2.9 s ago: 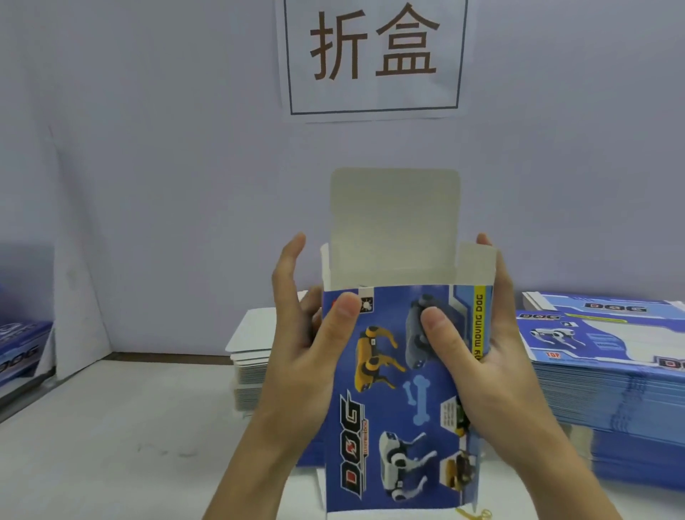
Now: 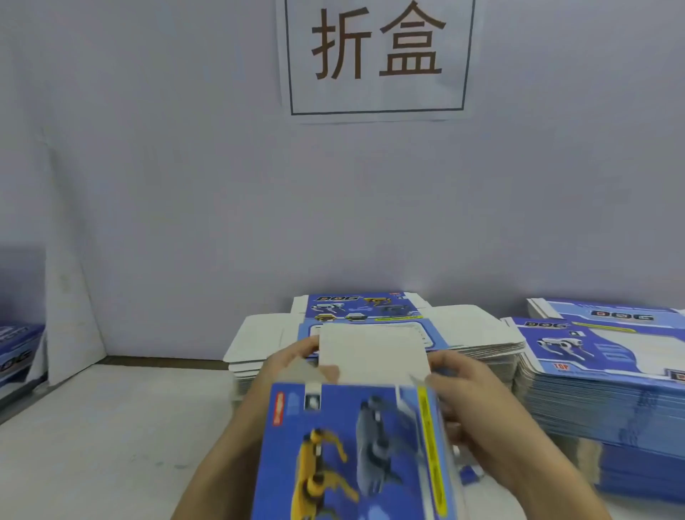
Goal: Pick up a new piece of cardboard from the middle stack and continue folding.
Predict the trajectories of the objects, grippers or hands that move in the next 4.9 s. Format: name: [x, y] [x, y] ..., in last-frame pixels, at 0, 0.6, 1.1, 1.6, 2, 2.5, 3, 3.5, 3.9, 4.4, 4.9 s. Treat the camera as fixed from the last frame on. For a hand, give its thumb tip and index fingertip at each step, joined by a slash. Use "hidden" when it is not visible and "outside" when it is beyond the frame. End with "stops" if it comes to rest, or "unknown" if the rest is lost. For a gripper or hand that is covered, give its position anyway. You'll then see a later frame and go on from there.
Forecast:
blue DOG toy carton: [359, 456] [361, 475] [364, 476] [391, 415] [424, 420] [404, 431] [411, 412] [413, 417] [405, 420] stops
left hand: [324, 365]/[337, 346] [346, 345]/[346, 322] [341, 353]/[353, 346] [376, 316]/[376, 282] [363, 233]/[377, 294] unknown
right hand: [414, 388]/[402, 381] [421, 346]/[409, 323] [421, 354]/[418, 348] [492, 284]/[493, 265] [502, 273]/[463, 325] [474, 299]/[452, 304] [468, 299]/[443, 303] [459, 309]/[438, 307] [452, 304]/[426, 300] [442, 319]/[416, 304] [447, 319]/[427, 312]

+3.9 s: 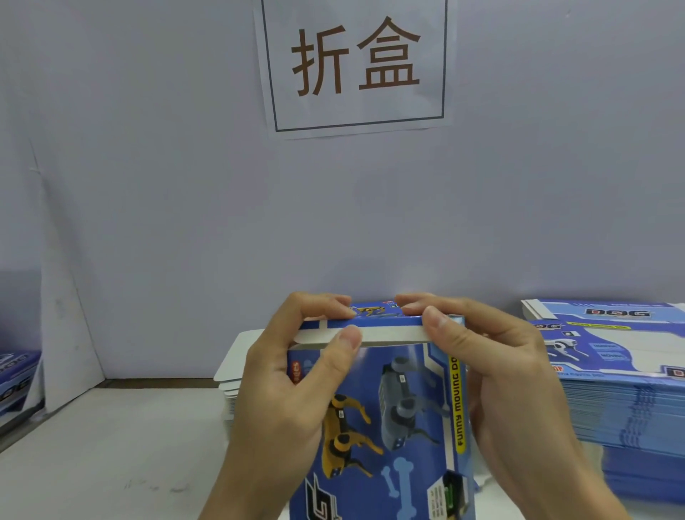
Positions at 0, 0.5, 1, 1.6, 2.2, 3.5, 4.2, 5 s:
blue DOG toy carton: [383, 434] [388, 438] [376, 437] [371, 440] [313, 368] [366, 452] [375, 476] [365, 472]
left hand: [352, 325]/[355, 320] [342, 327]/[355, 325] [351, 330]/[357, 328] [367, 352]/[358, 342] [214, 288]/[217, 288] [373, 348]/[344, 293] [317, 337]/[322, 311] [337, 321]/[341, 325]
right hand: [428, 313]/[404, 310] [419, 328]/[394, 315] [425, 328]/[406, 322] [421, 351]/[406, 343] [448, 308]/[442, 273] [420, 329]/[442, 264] [427, 348]/[415, 318] [431, 332]/[390, 334]

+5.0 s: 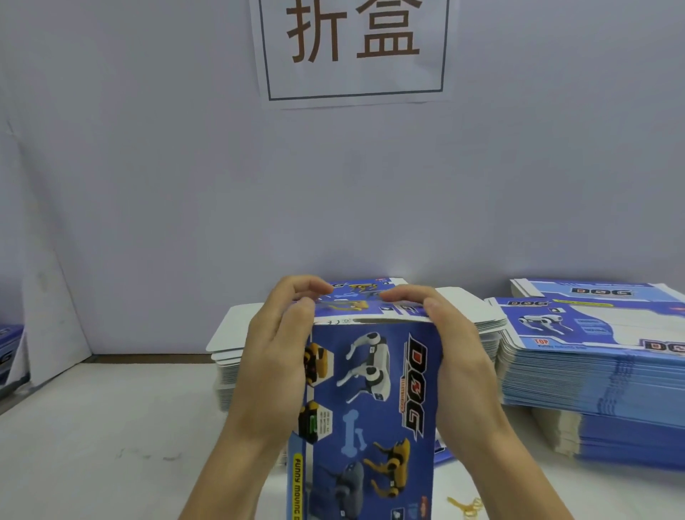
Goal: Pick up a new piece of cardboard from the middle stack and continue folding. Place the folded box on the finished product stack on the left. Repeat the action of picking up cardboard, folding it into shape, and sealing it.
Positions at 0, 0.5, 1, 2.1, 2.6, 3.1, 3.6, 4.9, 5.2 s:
blue DOG toy carton: [366, 418] [399, 436] [396, 452] [453, 429] [11, 227] outside stops
blue DOG toy carton: [362, 287] [362, 287] [362, 287] [362, 287] [362, 287] [355, 311] [435, 199] hidden [390, 353]
left hand: [334, 287]/[337, 293] [286, 254]/[316, 264] [321, 315]/[344, 321] outside/[409, 366] [288, 317]/[259, 273] [321, 323]/[328, 318] [398, 314]/[400, 293] unknown
right hand: [427, 300]/[386, 302] [458, 243]/[393, 239] [418, 298]/[393, 324] [487, 284]/[481, 261] [463, 322]/[445, 299] [452, 306]/[440, 285] [462, 235]/[449, 225] unknown

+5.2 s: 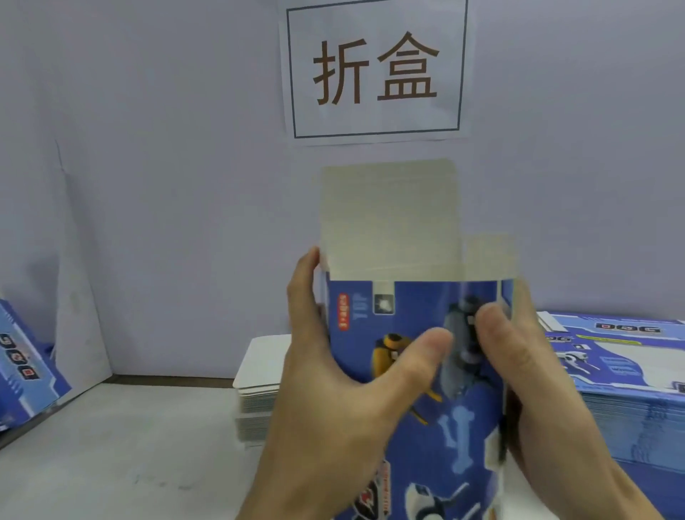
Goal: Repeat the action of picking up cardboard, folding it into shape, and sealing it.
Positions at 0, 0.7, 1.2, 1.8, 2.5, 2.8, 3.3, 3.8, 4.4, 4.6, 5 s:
blue DOG toy carton: [423, 402] hidden [418, 386] [374, 370] [380, 328] [396, 274] hidden [433, 380] [439, 339] [436, 360] [449, 347]
left hand: [448, 332]/[349, 231] [411, 325]/[321, 219] [398, 205]/[398, 225] [369, 210]/[381, 181] [298, 174]/[334, 175] [333, 218]/[349, 192] [340, 213]/[323, 204] [339, 339]/[347, 278] [365, 313]/[386, 303] [368, 313]/[391, 319] [419, 360]/[424, 342]
right hand: [469, 308]/[459, 245] [462, 252]/[460, 232] [423, 221]/[451, 195] [436, 191]/[426, 186] [457, 200]/[454, 176] [460, 190]/[469, 168] [435, 253]/[446, 199] [475, 339]/[464, 296] [473, 312]/[444, 310] [469, 326]/[441, 321] [476, 342]/[445, 350]

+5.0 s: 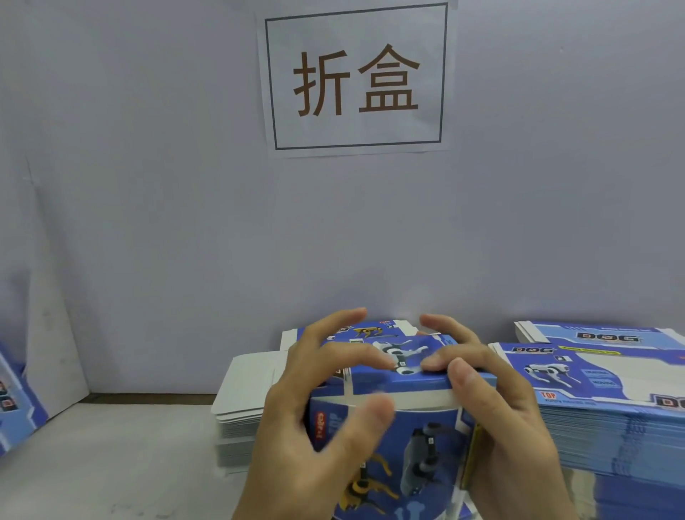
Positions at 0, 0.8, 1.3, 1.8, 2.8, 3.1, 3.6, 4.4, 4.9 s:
blue DOG toy carton: [401, 450] [402, 460] [382, 440] [345, 336] [420, 464] [385, 455] [396, 438] [433, 432] [426, 458]
left hand: [393, 403]/[400, 379] [419, 429]/[403, 386] [372, 365]/[357, 345] [308, 365]/[315, 366] [432, 415]/[354, 332] [304, 297]/[297, 297] [322, 295]/[336, 278] [345, 275]/[364, 273] [349, 269]/[360, 251]
right hand: [452, 381]/[423, 382] [442, 384]/[417, 387] [414, 372]/[418, 310] [410, 367]/[378, 351] [489, 287]/[442, 259] [409, 326]/[424, 360] [398, 288]/[380, 286] [417, 299]/[406, 282] [418, 264]/[401, 257]

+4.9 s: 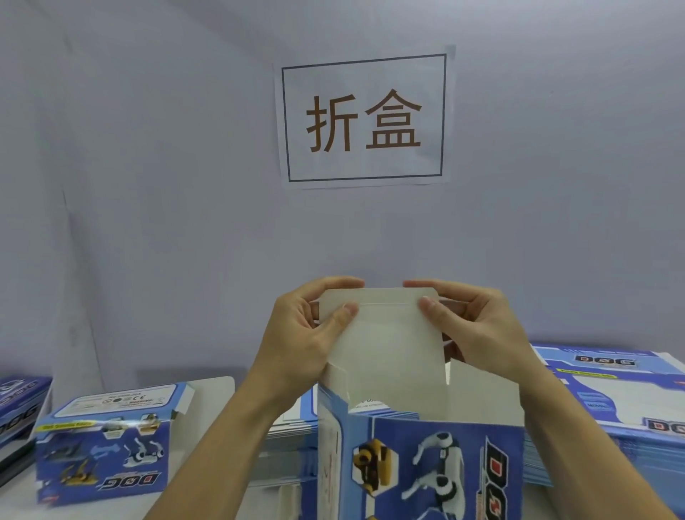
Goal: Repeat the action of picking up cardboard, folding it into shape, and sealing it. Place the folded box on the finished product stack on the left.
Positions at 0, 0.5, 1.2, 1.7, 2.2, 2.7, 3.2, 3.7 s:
blue DOG toy carton: [423, 472] [435, 458] [409, 454] [453, 419] [1, 353] [33, 369] [77, 390] [77, 390]
blue DOG toy carton: [305, 404] [305, 404] [305, 404] [305, 404] [305, 404] [368, 394] [371, 281] [400, 418]
left hand: [357, 302]/[367, 285] [340, 297]/[367, 293] [322, 361]/[342, 325] outside/[362, 375] [256, 329]/[225, 315] [354, 423]/[345, 378] [285, 314]/[295, 364] [334, 370]/[327, 346]
right hand: [419, 297]/[404, 290] [421, 313]/[407, 307] [459, 438]/[427, 328] [516, 371]/[489, 363] [470, 367]/[452, 344] [415, 426]/[402, 423] [474, 380]/[463, 351] [453, 403]/[453, 369]

